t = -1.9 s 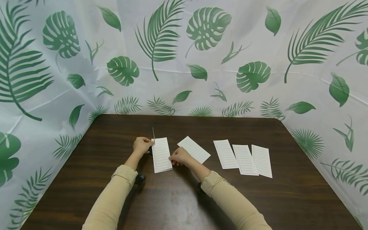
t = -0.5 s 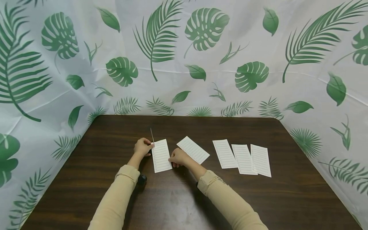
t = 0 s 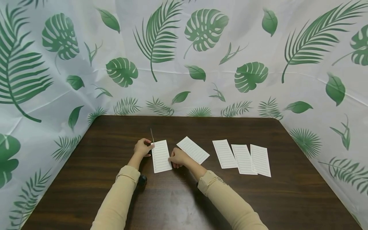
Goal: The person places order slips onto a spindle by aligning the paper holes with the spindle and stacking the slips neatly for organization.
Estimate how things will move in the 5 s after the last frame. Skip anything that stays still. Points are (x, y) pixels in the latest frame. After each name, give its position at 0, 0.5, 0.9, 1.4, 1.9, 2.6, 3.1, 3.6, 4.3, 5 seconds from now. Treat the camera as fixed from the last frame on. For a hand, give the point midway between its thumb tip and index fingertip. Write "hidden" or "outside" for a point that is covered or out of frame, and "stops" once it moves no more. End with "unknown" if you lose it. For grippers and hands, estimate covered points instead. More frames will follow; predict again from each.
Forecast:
right hand: (177, 161) (176, 158) (176, 159) (178, 157) (184, 155) (198, 150) (201, 152) (201, 153) (199, 153) (205, 147)

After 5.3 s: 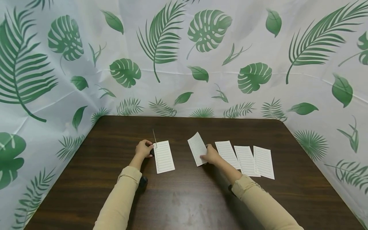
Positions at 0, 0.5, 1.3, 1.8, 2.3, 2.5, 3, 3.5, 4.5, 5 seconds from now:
white order slip: (198, 149) (199, 150) (192, 146) (184, 145) (176, 142) (175, 141) (168, 139) (163, 139) stops
left hand: (159, 145) (159, 145) (158, 145) (156, 143) (155, 137) (155, 132) (164, 131) (159, 127) stops
right hand: (209, 150) (212, 152) (205, 151) (198, 150) (188, 147) (188, 147) (182, 145) (177, 147) (174, 145) (174, 145)

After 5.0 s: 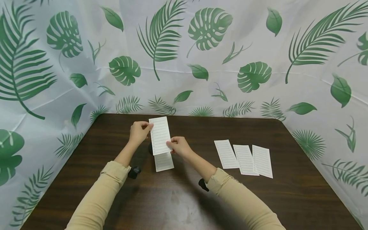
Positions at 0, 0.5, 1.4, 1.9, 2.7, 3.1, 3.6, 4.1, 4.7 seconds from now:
white order slip: (160, 135) (160, 137) (161, 142) (162, 146) (163, 151) (163, 152) stops
left hand: (159, 125) (159, 125) (159, 130) (159, 133) (159, 138) (160, 140) stops
right hand: (173, 144) (173, 146) (175, 151) (176, 155) (178, 161) stops

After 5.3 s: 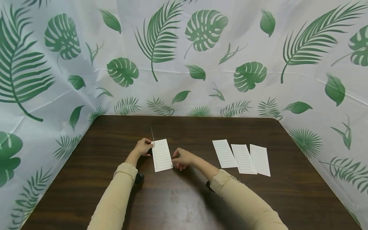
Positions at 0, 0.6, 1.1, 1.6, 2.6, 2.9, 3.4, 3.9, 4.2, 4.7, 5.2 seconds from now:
white order slip: (224, 154) (224, 154) (224, 154) (224, 154) (225, 154) (224, 155) (223, 154) (217, 142) (211, 142) (213, 141) (208, 139)
right hand: (179, 158) (192, 151) (208, 148) (221, 148) (230, 152) (229, 153) (226, 153) (224, 139) (224, 139) (226, 146) (221, 146)

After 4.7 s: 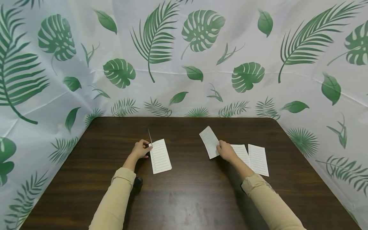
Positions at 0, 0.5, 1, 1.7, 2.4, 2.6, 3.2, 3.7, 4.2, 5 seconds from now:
white order slip: (210, 142) (206, 140) (201, 138) (186, 138) (171, 138) (167, 137) (160, 136) (156, 136) stops
left hand: (157, 146) (156, 144) (155, 143) (152, 142) (148, 137) (149, 133) (156, 126) stops
right hand: (224, 146) (220, 146) (213, 146) (198, 146) (184, 145) (180, 144) (172, 144) (170, 145) stops

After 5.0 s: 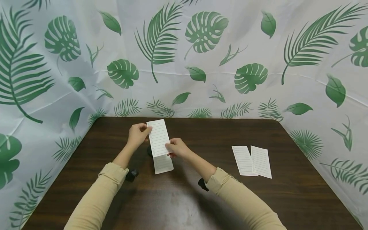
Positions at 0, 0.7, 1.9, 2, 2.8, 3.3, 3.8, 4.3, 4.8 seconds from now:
white order slip: (159, 138) (159, 140) (161, 150) (161, 150) (161, 154) stops
left hand: (157, 128) (157, 129) (158, 137) (158, 138) (158, 143) stops
right hand: (172, 147) (173, 149) (176, 160) (176, 161) (177, 165) (178, 166) (178, 167) (178, 166) (179, 161)

